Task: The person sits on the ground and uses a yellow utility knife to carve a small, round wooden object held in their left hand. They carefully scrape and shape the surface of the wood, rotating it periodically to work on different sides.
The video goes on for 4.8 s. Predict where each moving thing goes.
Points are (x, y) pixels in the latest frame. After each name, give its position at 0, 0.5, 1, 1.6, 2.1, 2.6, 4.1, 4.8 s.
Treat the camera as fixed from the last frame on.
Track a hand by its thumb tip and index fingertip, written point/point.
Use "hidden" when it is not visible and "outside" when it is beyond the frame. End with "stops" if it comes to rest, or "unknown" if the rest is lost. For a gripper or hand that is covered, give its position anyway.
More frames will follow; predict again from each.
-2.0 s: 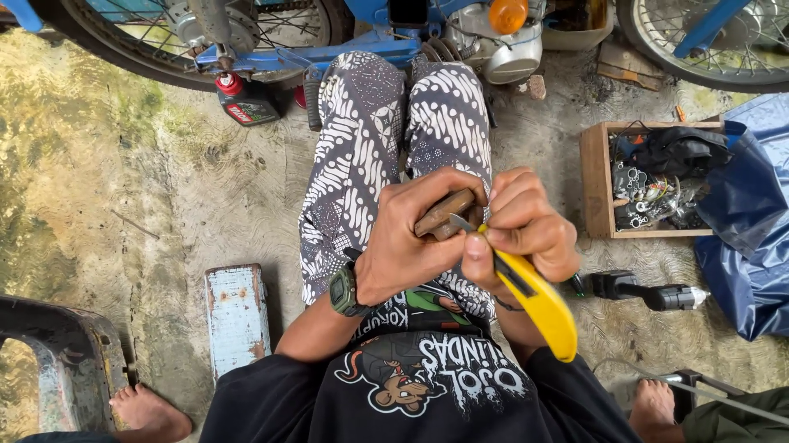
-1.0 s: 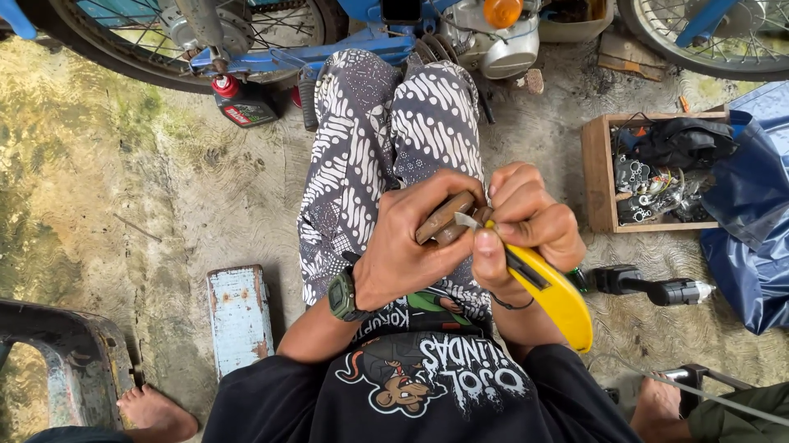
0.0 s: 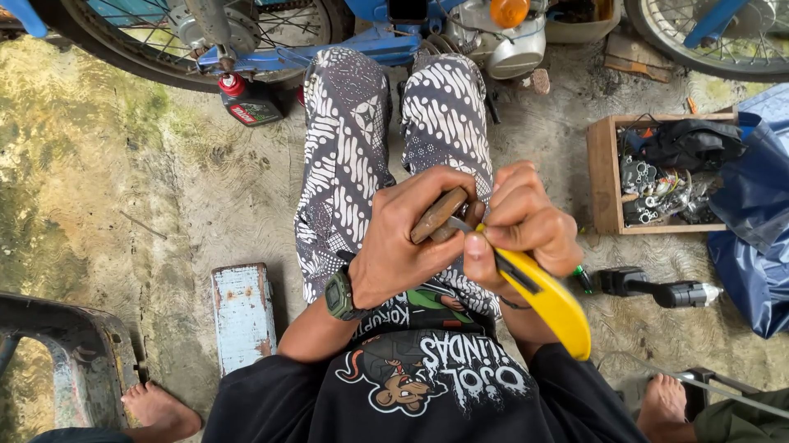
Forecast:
yellow utility knife: (536, 287) (573, 256) (541, 200) (501, 206) (496, 193) (484, 169) (469, 180) (468, 178)
round brown wooden piece: (440, 215) (431, 195) (444, 224) (423, 174) (418, 165) (418, 172) (421, 179) (419, 179)
left hand: (484, 216)/(480, 198) (474, 195)/(468, 175) (499, 248)/(480, 190) (453, 170)/(445, 142) (447, 160)/(440, 133) (450, 162)/(441, 154) (448, 163)/(438, 167) (448, 162)/(437, 164)
right hand: (465, 232)/(489, 241) (530, 196)/(546, 199) (513, 184)/(534, 135) (465, 291)/(490, 146) (494, 191)/(503, 165) (475, 164)/(455, 155) (433, 177)/(474, 182) (432, 176)/(472, 180)

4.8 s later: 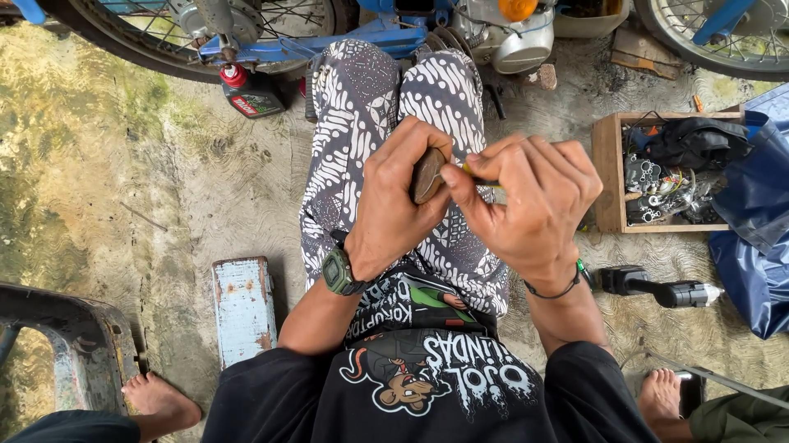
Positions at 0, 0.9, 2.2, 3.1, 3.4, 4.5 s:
yellow utility knife: (478, 175) (479, 173) (466, 173) (456, 179) (467, 170) (462, 170)
round brown wooden piece: (428, 175) (424, 172) (418, 166) stops
left hand: (458, 158)/(446, 160) (457, 155)/(442, 159) (434, 158)/(433, 157) (441, 154)/(433, 154) (452, 150)/(435, 156) (438, 155)/(435, 158)
right hand: (442, 172)/(481, 177) (442, 162)/(480, 169) (428, 170)/(467, 176) (423, 178)/(465, 186) (434, 171)/(470, 175) (430, 168)/(468, 177)

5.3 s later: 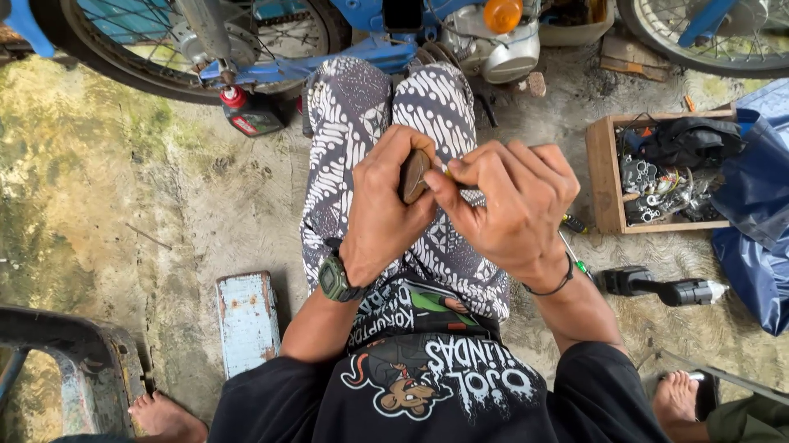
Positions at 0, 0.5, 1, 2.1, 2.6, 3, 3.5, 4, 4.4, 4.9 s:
yellow utility knife: (459, 180) (451, 182) (463, 173) (461, 175) (456, 177) (470, 175) (476, 174) (493, 176) (598, 155) (557, 156)
round brown wooden piece: (414, 176) (415, 174) (419, 173) (419, 176) (413, 177) (423, 176) (427, 180) (410, 184) (181, 214) (238, 217)
left hand: (435, 163)/(431, 163) (433, 166)/(432, 166) (441, 158)/(436, 159) (428, 167)/(438, 165) (430, 165)/(431, 168) (450, 158)/(441, 166) (458, 158)/(442, 172) (433, 174)/(432, 169) (210, 173)/(185, 174) (269, 233)/(272, 238)
right hand: (425, 173)/(463, 180) (418, 183)/(456, 187) (431, 175)/(467, 176) (431, 178)/(467, 184) (426, 175)/(458, 180) (437, 165)/(473, 175) (443, 162)/(479, 174) (454, 172)/(474, 171) (589, 121)/(585, 138) (539, 131)/(535, 149)

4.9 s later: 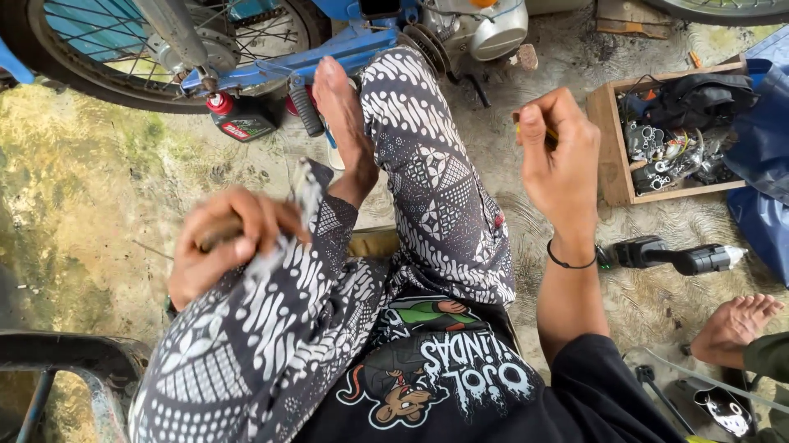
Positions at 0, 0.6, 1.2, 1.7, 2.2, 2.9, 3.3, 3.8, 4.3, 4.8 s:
yellow utility knife: (547, 135) (558, 149) (580, 151) (557, 155) (490, 156) (516, 152) (517, 156) (484, 159) stops
round brown wooden piece: (219, 234) (195, 342) (356, 160) (378, 205) (415, 163) (404, 195) (417, 156) (406, 176) stops
left hand: (253, 246)/(257, 250) (251, 358)/(248, 354) (395, 130)/(375, 121) (420, 196)/(386, 176) (446, 151)/(439, 133) (435, 182)/(421, 168) (411, 152)/(435, 124) (400, 137)/(423, 164) stops
right hand: (526, 112)/(525, 130) (541, 120)/(535, 121) (558, 118)/(552, 120) (531, 131)/(525, 130) (440, 150)/(466, 150) (478, 139)/(493, 134) (480, 144)/(493, 140) (432, 149)/(460, 156) (432, 122)/(472, 161) (430, 126)/(472, 165)

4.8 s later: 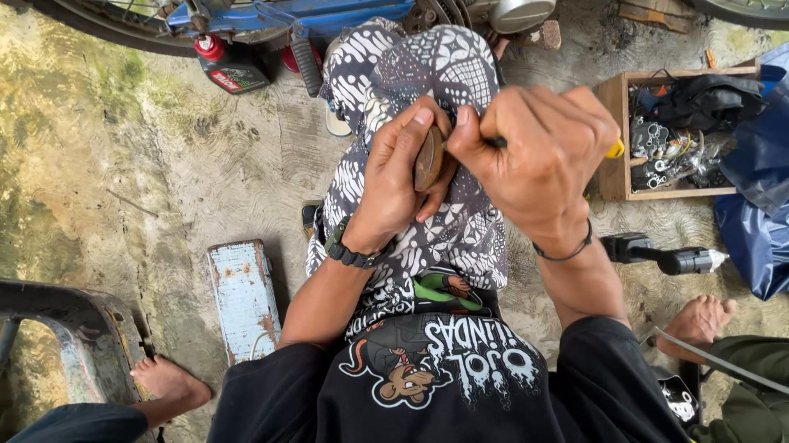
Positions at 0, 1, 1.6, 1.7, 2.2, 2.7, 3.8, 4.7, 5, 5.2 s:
yellow utility knife: (518, 144) (504, 146) (493, 148) (494, 146) (485, 140) (487, 153) (482, 158) (490, 162) stops
right hand: (460, 101)/(496, 149) (458, 109)/(488, 148) (462, 110)/(481, 153) (466, 107)/(487, 150) (452, 100)/(479, 147) (455, 112)/(476, 156) (444, 125)/(467, 166) (448, 128)/(476, 167) (454, 124)/(484, 163) (452, 136)/(482, 169)

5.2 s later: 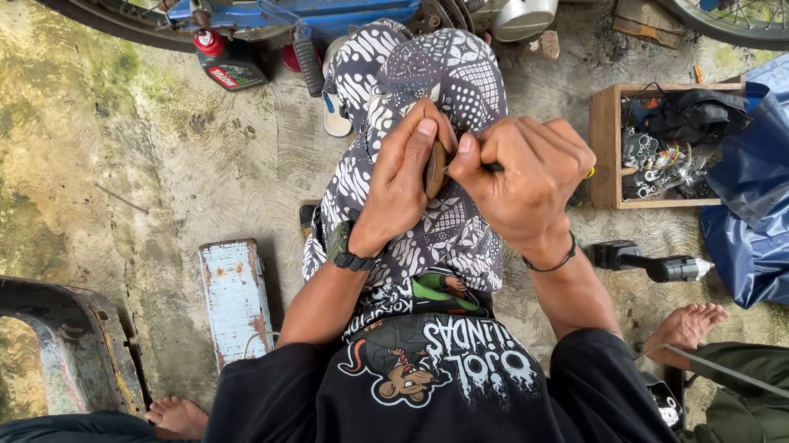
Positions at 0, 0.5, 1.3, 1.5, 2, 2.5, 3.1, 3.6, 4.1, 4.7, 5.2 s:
yellow utility knife: (501, 167) (517, 163) (503, 162) (505, 158) (486, 171) (483, 173) (481, 175) (503, 170) (531, 169) (485, 187) (446, 234)
round brown wooden piece: (435, 169) (432, 134) (417, 143) (413, 139) (418, 141) (416, 145) (415, 143) (419, 139) (428, 131) (419, 160) (349, 188)
left hand: (433, 121)/(452, 148) (449, 137)/(439, 87) (448, 134)/(436, 98) (443, 138)/(441, 103) (383, 121)/(441, 107) (385, 121)/(433, 118) (385, 122)/(431, 115) (383, 118)/(437, 101) (393, 123)/(440, 90) (460, 155)/(461, 144) (362, 172)/(370, 162)
right hand: (459, 139)/(485, 173) (502, 140)/(476, 122) (484, 150)/(470, 133) (487, 140)/(485, 119) (447, 143)/(461, 150) (443, 141)/(463, 159) (440, 146)/(461, 159) (521, 141)/(509, 122) (542, 174)/(564, 119) (487, 189)/(497, 172) (533, 218)/(527, 167)

